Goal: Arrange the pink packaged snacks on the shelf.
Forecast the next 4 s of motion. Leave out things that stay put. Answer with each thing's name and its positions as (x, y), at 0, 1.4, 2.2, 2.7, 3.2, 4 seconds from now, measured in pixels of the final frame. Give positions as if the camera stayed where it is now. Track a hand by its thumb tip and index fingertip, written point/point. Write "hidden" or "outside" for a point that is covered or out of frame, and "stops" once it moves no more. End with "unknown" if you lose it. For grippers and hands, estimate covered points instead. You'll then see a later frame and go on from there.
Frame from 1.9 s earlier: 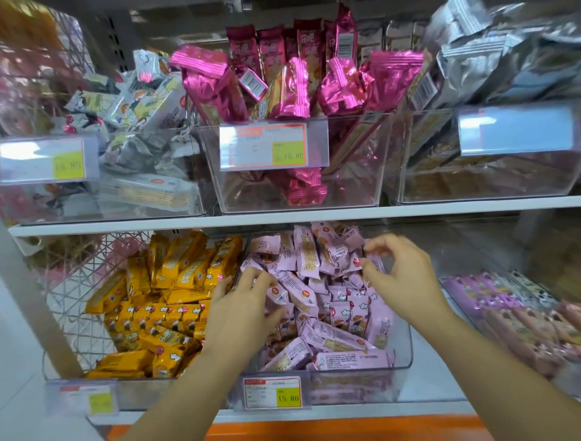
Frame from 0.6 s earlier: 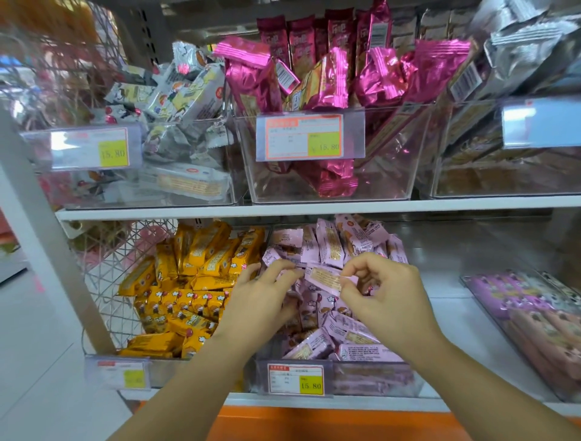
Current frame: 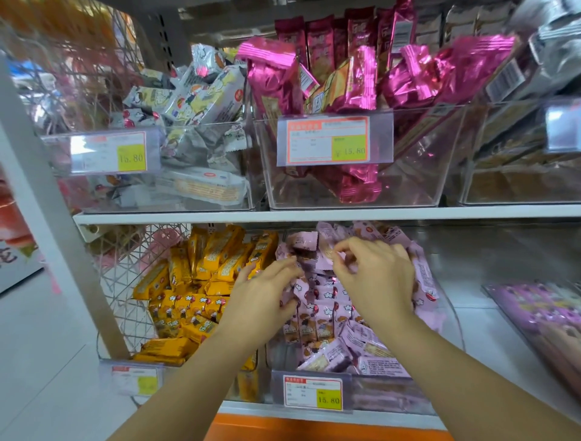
pink wrapped snack bar: (327, 357) (336, 359) (320, 329) (299, 283) (301, 285) (296, 275)
pink wrapped snack bar: (385, 366) (388, 353) (410, 288) (367, 249) (354, 239) (361, 239)
left hand: (297, 294)/(305, 264) (344, 342)/(349, 327) (333, 310)/(333, 288) (283, 283)/(296, 256) (292, 275)/(299, 253) (287, 273)/(285, 251)
right hand: (336, 258)/(339, 256) (377, 367)/(359, 333) (419, 293)/(426, 280) (369, 265)/(361, 241) (358, 267)/(348, 237) (353, 283)/(341, 276)

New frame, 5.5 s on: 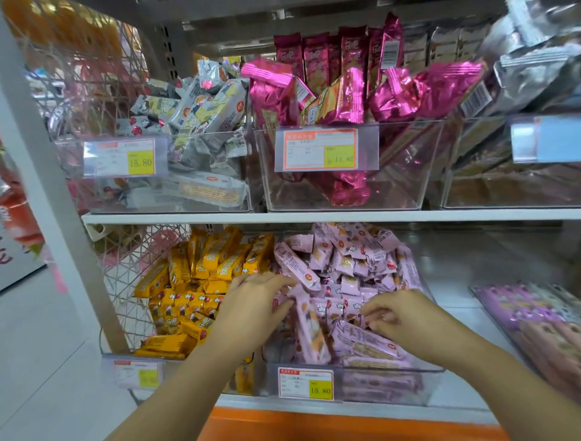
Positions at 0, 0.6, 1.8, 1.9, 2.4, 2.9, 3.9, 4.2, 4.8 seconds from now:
pink wrapped snack bar: (310, 329) (300, 340) (299, 342) (299, 344) (295, 337) (287, 315) (280, 313) (277, 302) (274, 293)
pink wrapped snack bar: (368, 342) (351, 339) (394, 316) (394, 326) (359, 328) (345, 309) (333, 305) (307, 297) (291, 309)
left hand: (292, 294)/(297, 273) (307, 328)/(309, 301) (311, 337)/(310, 316) (312, 339)/(310, 321) (303, 333)/(311, 300) (288, 304)/(289, 277) (285, 302)/(279, 281) (270, 285)/(264, 274) (272, 285)/(279, 273)
right hand: (367, 317)/(354, 313) (346, 340)/(330, 312) (402, 302)/(398, 279) (395, 312)/(397, 291) (357, 296)/(369, 286) (360, 297)/(354, 290) (344, 287)/(351, 284) (316, 317)/(315, 296) (307, 332)/(302, 310)

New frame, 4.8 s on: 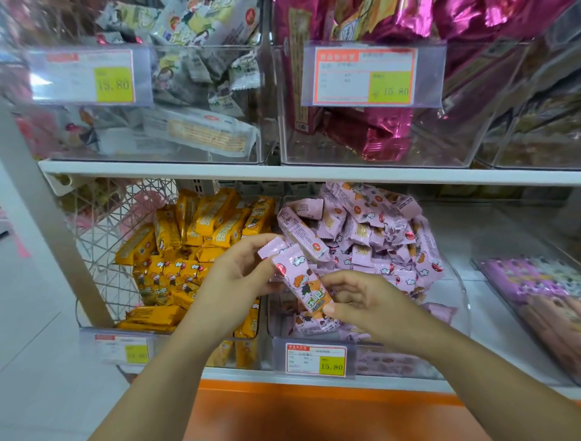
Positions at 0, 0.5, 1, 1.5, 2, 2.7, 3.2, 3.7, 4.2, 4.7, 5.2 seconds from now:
pink wrapped snack bar: (283, 264) (274, 257) (282, 270) (283, 269) (284, 270) (285, 300) stops
pink wrapped snack bar: (302, 281) (290, 284) (291, 297) (286, 296) (287, 299) (283, 320) stops
pink wrapped snack bar: (318, 324) (318, 324) (329, 320) (319, 331) (356, 298) (311, 279) (311, 272) hidden hidden hidden hidden
pink wrapped snack bar: (438, 315) (438, 315) (438, 315) (438, 315) (438, 315) (438, 315) (438, 315) (438, 315) (438, 315) (438, 315) (453, 321)
left hand: (281, 254)/(290, 240) (305, 273)/(279, 223) (305, 293)/(292, 240) (300, 296)/(295, 237) (300, 297)/(295, 234) (300, 328)/(301, 271) (297, 327)/(299, 274) (290, 317)/(287, 276) (278, 306)/(280, 300) (325, 305)/(332, 288) (390, 310)/(395, 296)
right hand: (319, 306)/(315, 283) (338, 313)/(335, 289) (335, 323)/(338, 298) (327, 330)/(325, 306) (376, 301)/(362, 274) (309, 295)/(314, 277) (299, 283)/(317, 286) (303, 290)/(291, 275) (306, 296)/(288, 282) (436, 318)/(426, 300) (447, 304)/(460, 311)

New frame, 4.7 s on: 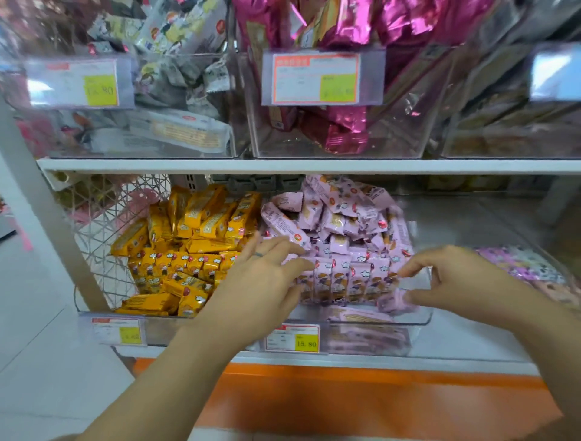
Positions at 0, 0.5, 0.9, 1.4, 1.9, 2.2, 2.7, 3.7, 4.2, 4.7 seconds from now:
pink wrapped snack bar: (398, 302) (406, 297) (383, 273) (355, 248) (295, 284) (290, 288) (287, 298) stops
pink wrapped snack bar: (356, 315) (356, 315) (356, 315) (356, 315) (344, 315) (339, 310) (356, 286) (326, 282) hidden hidden
pink wrapped snack bar: hidden hidden hidden hidden hidden hidden (350, 312) (350, 312) (340, 316) (341, 320)
left hand: (299, 287)/(307, 272) (360, 292)/(367, 280) (353, 276)/(358, 250) (321, 258)/(330, 232) (306, 277)/(305, 243) (306, 289)/(307, 254) (299, 293)/(304, 270) (296, 295)/(301, 272) (288, 306)/(294, 287) (288, 316)/(292, 293)
right hand: (400, 297)/(392, 281) (412, 285)/(420, 290) (413, 288)/(413, 289) (376, 259)/(381, 223) (342, 310)/(336, 302) (324, 315)/(330, 310) (349, 291)/(338, 254) (336, 287)/(322, 282) (334, 312)/(337, 293) (337, 310)/(339, 321)

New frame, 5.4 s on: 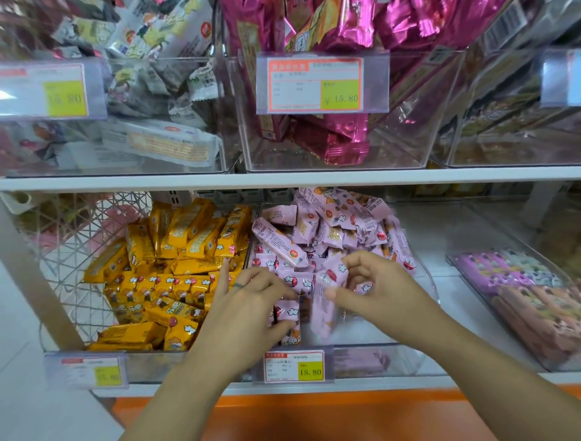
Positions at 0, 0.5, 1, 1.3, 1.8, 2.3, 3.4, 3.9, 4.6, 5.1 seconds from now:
pink wrapped snack bar: (327, 296) (301, 305) (293, 319) (288, 324) (283, 329) (285, 334) stops
pink wrapped snack bar: (361, 361) (361, 361) (361, 361) (361, 361) (348, 328) (328, 288) (307, 335) (327, 333) (309, 335) (309, 335)
left hand: (293, 333)/(294, 302) (278, 300)/(285, 288) (292, 314)/(290, 302) (288, 320)/(286, 309) (284, 323)/(292, 315) (303, 310)/(306, 268) (290, 319)/(297, 305) (303, 286)/(310, 274) (293, 266)/(307, 232) (270, 260)/(282, 234)
right hand: (322, 288)/(333, 273) (289, 296)/(304, 284) (304, 291)/(299, 301) (321, 321)/(329, 324) (343, 312)/(342, 318) (338, 304)/(336, 274) (308, 324)/(303, 329) (315, 334)/(302, 310) (315, 312)/(309, 304) (320, 313)/(306, 300)

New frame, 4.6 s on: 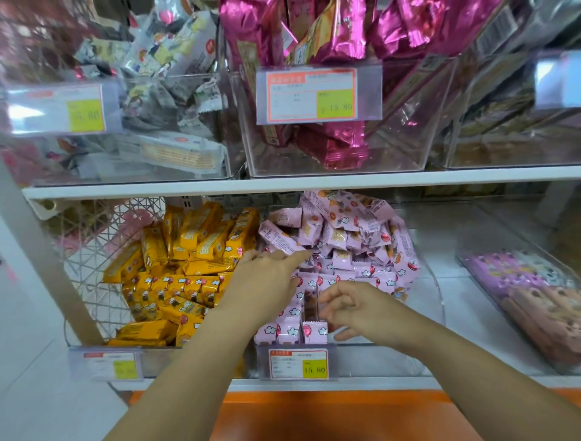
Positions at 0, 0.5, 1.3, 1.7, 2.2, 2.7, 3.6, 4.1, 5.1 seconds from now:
pink wrapped snack bar: (283, 242) (278, 247) (289, 287) (300, 300) (312, 306) (313, 315) stops
pink wrapped snack bar: (404, 250) (404, 250) (404, 250) (404, 250) (404, 250) (404, 249) (364, 300) (322, 270) (310, 299)
left hand: (298, 267)/(312, 234) (276, 261)/(287, 236) (291, 301)/(287, 275) (282, 288)/(296, 277) (315, 288)/(315, 288) (319, 293)/(317, 299) (310, 298)/(316, 298) (312, 313)/(314, 304) (301, 317)/(299, 301)
right hand: (319, 311)/(314, 304) (324, 312)/(311, 300) (330, 305)/(324, 278) (330, 302)/(321, 284) (332, 326)/(341, 340) (400, 266)/(416, 256) (379, 282)/(388, 292) (315, 269)/(310, 245) (311, 318)/(304, 311)

